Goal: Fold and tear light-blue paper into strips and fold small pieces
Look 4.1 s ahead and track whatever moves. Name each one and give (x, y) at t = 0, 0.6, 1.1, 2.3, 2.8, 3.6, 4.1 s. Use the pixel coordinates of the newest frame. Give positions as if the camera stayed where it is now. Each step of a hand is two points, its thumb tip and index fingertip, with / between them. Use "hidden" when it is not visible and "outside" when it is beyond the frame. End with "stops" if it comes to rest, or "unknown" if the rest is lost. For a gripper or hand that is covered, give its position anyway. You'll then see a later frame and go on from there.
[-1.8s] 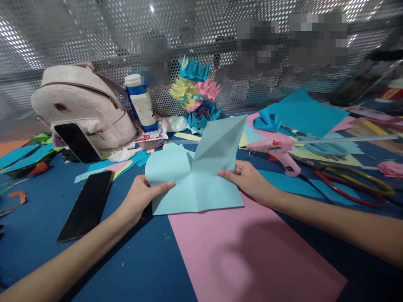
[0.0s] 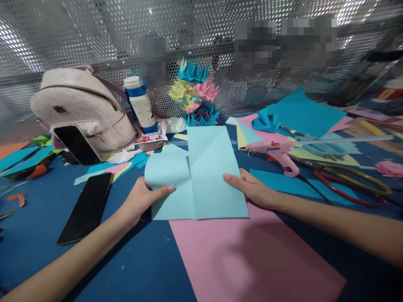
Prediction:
light-blue paper half-sheet, folded into a strip: (214, 172) (216, 180) (216, 180) (215, 179) (215, 179) (214, 176) (212, 167)
flat light-blue paper half-sheet: (171, 185) (171, 194) (171, 194) (172, 193) (172, 193) (168, 191) (164, 176)
left hand: (176, 186)/(172, 177) (169, 178)/(163, 192) (165, 176)/(149, 195) (163, 176)/(151, 194) (163, 175)/(152, 194) (162, 174)/(150, 192) (166, 176)/(163, 172)
right hand: (221, 177)/(211, 181) (217, 175)/(235, 191) (218, 174)/(239, 190) (217, 172)/(237, 188) (217, 172)/(236, 189) (215, 181)/(211, 182) (214, 180)/(211, 174)

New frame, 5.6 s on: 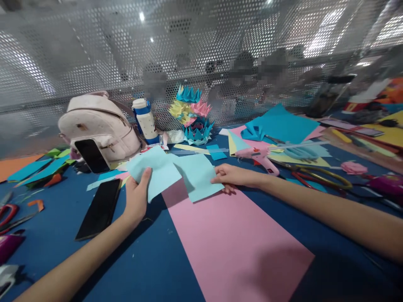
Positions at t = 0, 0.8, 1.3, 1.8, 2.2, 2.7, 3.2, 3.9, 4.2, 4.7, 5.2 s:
light-blue paper half-sheet, folded into a strip: (198, 176) (222, 224) (224, 222) (228, 217) (211, 216) (209, 220) (210, 222) stops
flat light-blue paper half-sheet: (154, 171) (199, 179) stops
right hand: (209, 182)/(213, 183) (235, 212)/(222, 203) (236, 209)/(226, 208) (235, 201)/(220, 195) (223, 195)/(218, 195) (235, 220)/(214, 216) (239, 232)/(215, 219) (239, 231)/(214, 219) (238, 230)/(214, 219) (238, 232)/(216, 221) (239, 232)/(217, 223)

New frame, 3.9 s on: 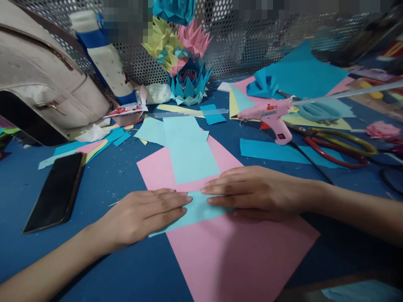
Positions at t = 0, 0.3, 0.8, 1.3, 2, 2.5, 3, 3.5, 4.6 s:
light-blue paper half-sheet, folded into a strip: (198, 207) (197, 207) (198, 207) (198, 207) (211, 204) stops
left hand: (168, 216)/(191, 212) (168, 216)/(189, 212) (171, 220)/(187, 216) (171, 223)/(188, 217) (184, 227)/(206, 221) stops
right hand: (237, 214)/(205, 203) (236, 213)/(206, 203) (236, 215)/(208, 203) (236, 215)/(209, 205) (243, 198)/(216, 199) (244, 192)/(216, 199) (241, 208)/(214, 196) (248, 206)/(233, 208) (259, 209)/(235, 206)

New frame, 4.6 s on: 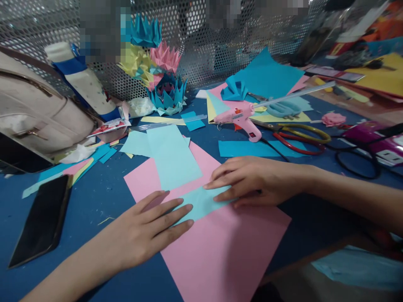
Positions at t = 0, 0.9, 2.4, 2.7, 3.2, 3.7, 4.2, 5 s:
left hand: (170, 231)/(192, 222) (160, 221)/(186, 214) (158, 220)/(186, 216) (159, 220)/(186, 216) (158, 220)/(187, 216) (156, 220)/(186, 216) (155, 218)/(187, 216) (170, 220)/(201, 219)
right hand: (235, 203)/(215, 204) (232, 200)/(214, 205) (231, 199)/(213, 205) (231, 200)/(213, 205) (230, 201)/(205, 196) (227, 209)/(200, 198) (228, 208)/(199, 198) (228, 189)/(204, 193)

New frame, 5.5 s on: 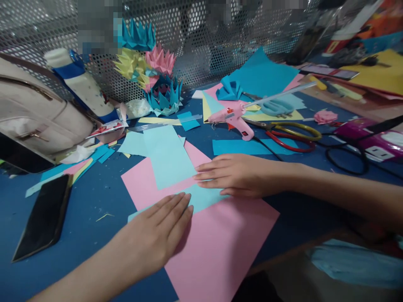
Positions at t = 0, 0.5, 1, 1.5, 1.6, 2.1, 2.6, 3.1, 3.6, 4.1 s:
light-blue paper half-sheet, folded into a strip: (191, 200) (183, 205) (175, 209) (174, 213) (176, 210) (178, 206) (179, 204) (173, 181) (195, 236) (173, 198)
left hand: (177, 227)/(193, 210) (180, 259)/(197, 215) (186, 271)/(194, 215) (185, 271)/(194, 216) (184, 269)/(194, 216) (180, 263)/(196, 216) (151, 217)/(167, 197) (135, 183)/(147, 171) (147, 264)/(166, 238) (127, 218)/(142, 209)
right hand: (221, 194)/(198, 187) (202, 199)/(183, 193) (150, 212)/(137, 210) (169, 208)/(152, 202) (184, 203)/(167, 195) (229, 188)/(212, 178) (205, 197)/(190, 186) (197, 159)/(189, 158) (223, 220)/(217, 218) (214, 186)/(195, 189)

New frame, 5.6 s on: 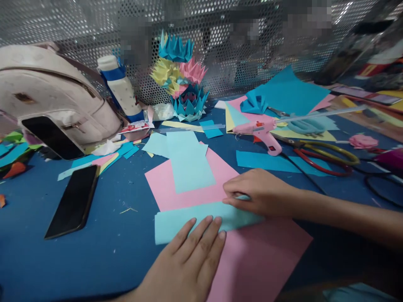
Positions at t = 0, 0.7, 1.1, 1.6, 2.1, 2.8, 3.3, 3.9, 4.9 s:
light-blue paper half-sheet, folded into a strip: (208, 219) (208, 219) (208, 219) (209, 219) (208, 220) (209, 219) (215, 218) (221, 214) (202, 209)
left hand: (215, 272)/(226, 237) (211, 253)/(222, 229) (211, 254)/(221, 229) outside/(201, 237) (163, 294)/(166, 248) outside/(187, 241) (251, 286)/(242, 231) (269, 262)/(266, 226) (229, 183)/(208, 186)
right hand: (226, 199)/(242, 202) (226, 196)/(238, 201) (227, 196)/(239, 200) (224, 198)/(230, 197) (223, 198)/(229, 196) (225, 199)/(229, 197) (227, 201)/(231, 198) (228, 200)/(231, 198) (242, 184)/(236, 183)

